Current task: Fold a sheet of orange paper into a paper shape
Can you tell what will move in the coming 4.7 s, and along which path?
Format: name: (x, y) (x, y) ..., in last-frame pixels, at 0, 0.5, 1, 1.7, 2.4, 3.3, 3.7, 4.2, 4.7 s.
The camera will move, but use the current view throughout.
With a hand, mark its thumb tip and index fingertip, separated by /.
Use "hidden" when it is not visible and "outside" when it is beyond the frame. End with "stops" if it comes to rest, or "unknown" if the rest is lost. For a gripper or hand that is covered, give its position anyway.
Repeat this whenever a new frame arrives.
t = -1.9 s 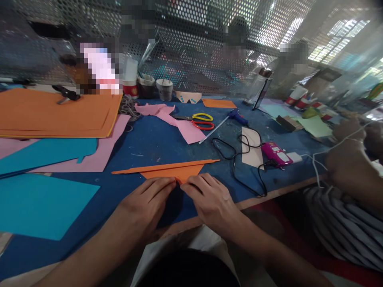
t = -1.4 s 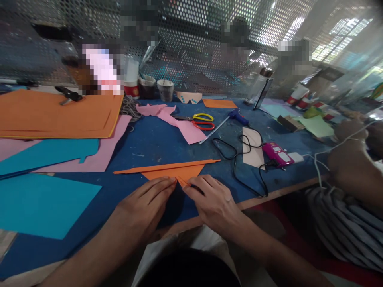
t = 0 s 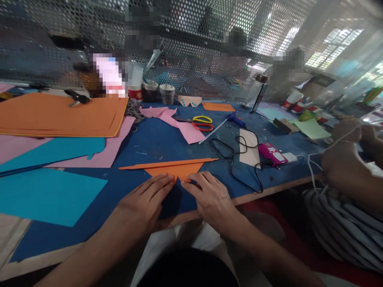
folded orange paper shape: (175, 170) (176, 171) (177, 168) (168, 161) (166, 163) (164, 155) (164, 163) stops
left hand: (156, 200)/(175, 184) (155, 199)/(174, 182) (165, 186)/(173, 180) (172, 161)/(167, 163) (165, 167)/(159, 166) (159, 169)/(160, 168) (162, 165)/(161, 164) (161, 159)/(163, 158) (160, 160)/(161, 158)
right hand: (196, 190)/(182, 185) (198, 165)/(193, 160) (201, 164)/(198, 162) (176, 185)/(171, 177) (178, 159)/(168, 149) (181, 163)/(176, 164) (175, 163)/(178, 164) (171, 152)/(170, 152) (176, 144)/(174, 146)

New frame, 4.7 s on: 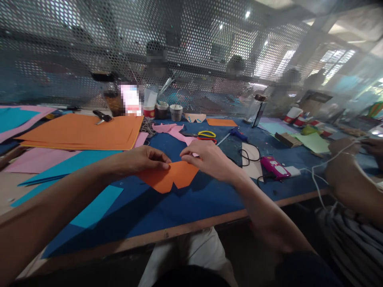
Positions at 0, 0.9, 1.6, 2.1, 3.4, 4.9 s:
folded orange paper shape: (172, 175) (175, 166) (174, 171) (171, 176) (173, 170) (173, 173)
right hand: (184, 156)/(182, 158) (187, 161)/(187, 165) (181, 167)/(184, 166) (180, 165)/(180, 167) (180, 157)/(179, 159) (181, 158)/(181, 163)

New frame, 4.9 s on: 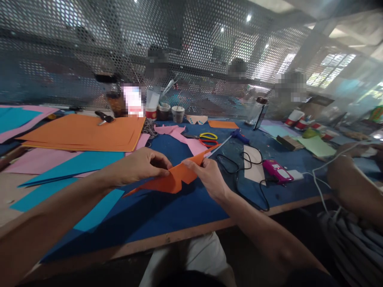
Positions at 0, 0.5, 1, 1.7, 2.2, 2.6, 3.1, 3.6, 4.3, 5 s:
folded orange paper shape: (175, 175) (179, 169) (181, 168) (180, 183) (180, 184) (179, 182) stops
left hand: (169, 175)/(171, 173) (171, 168)/(177, 165) (170, 160)/(173, 159) (175, 181)/(176, 181) (174, 183)/(176, 187) (172, 199)/(172, 199) (168, 201)/(172, 204) (167, 202)/(171, 205) (168, 202)/(168, 203) (167, 203)/(176, 196)
right hand: (183, 161)/(183, 165) (184, 160)/(181, 162) (186, 174)/(182, 170) (180, 209)/(177, 210) (182, 211)/(179, 215) (183, 211)/(177, 213) (173, 207)/(176, 208) (174, 202)/(177, 204) (176, 201)/(179, 202) (180, 197)/(180, 198)

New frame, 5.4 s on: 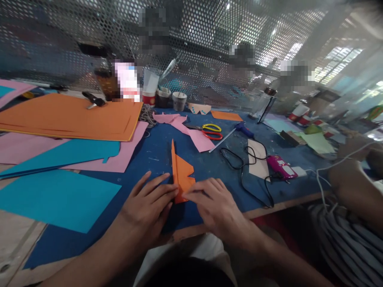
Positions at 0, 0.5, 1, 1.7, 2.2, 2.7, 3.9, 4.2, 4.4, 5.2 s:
left hand: (168, 199)/(181, 192) (163, 205)/(180, 195) (162, 203)/(179, 190) (169, 197)/(179, 188) (179, 198)/(179, 187) (162, 196)/(176, 185) (175, 186)/(180, 176) (175, 186)/(180, 170) (176, 186)/(179, 167) (175, 188)/(181, 166)
right hand: (197, 198)/(185, 195) (188, 216)/(178, 210) (193, 221)/(177, 208) (181, 150)/(181, 157) (174, 150)/(179, 156) (187, 157)/(184, 160) (179, 149)/(183, 155) (179, 148)/(182, 153) (179, 152)/(181, 150) (181, 156)/(182, 158)

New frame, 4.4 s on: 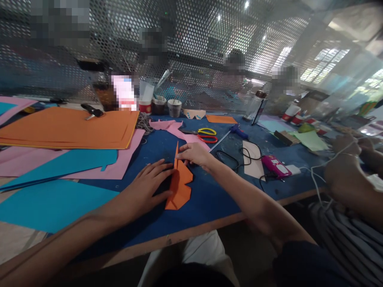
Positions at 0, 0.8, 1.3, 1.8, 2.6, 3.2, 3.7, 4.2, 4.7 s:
right hand: (175, 157)/(177, 155) (177, 160)/(178, 163) (176, 161)/(178, 159) (178, 161)/(176, 160) (178, 166)/(176, 168) (179, 168)/(177, 170) (181, 168)/(176, 170) (181, 167)/(177, 170) (187, 160)/(177, 161)

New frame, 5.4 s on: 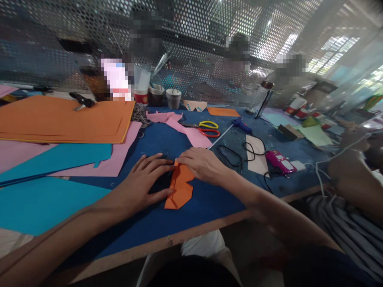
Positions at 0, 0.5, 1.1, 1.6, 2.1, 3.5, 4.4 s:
left hand: (174, 191)/(174, 169) (174, 191)/(174, 169) (173, 191)/(175, 168) (173, 191)/(174, 170) (174, 191)/(175, 171) (171, 189)/(173, 179) (166, 191)/(172, 187)
right hand: (186, 163)/(176, 162) (186, 164)/(176, 163) (186, 164)/(176, 163) (187, 165)/(176, 165) (192, 159)/(177, 160) (187, 170)/(175, 168) (188, 173)/(175, 169)

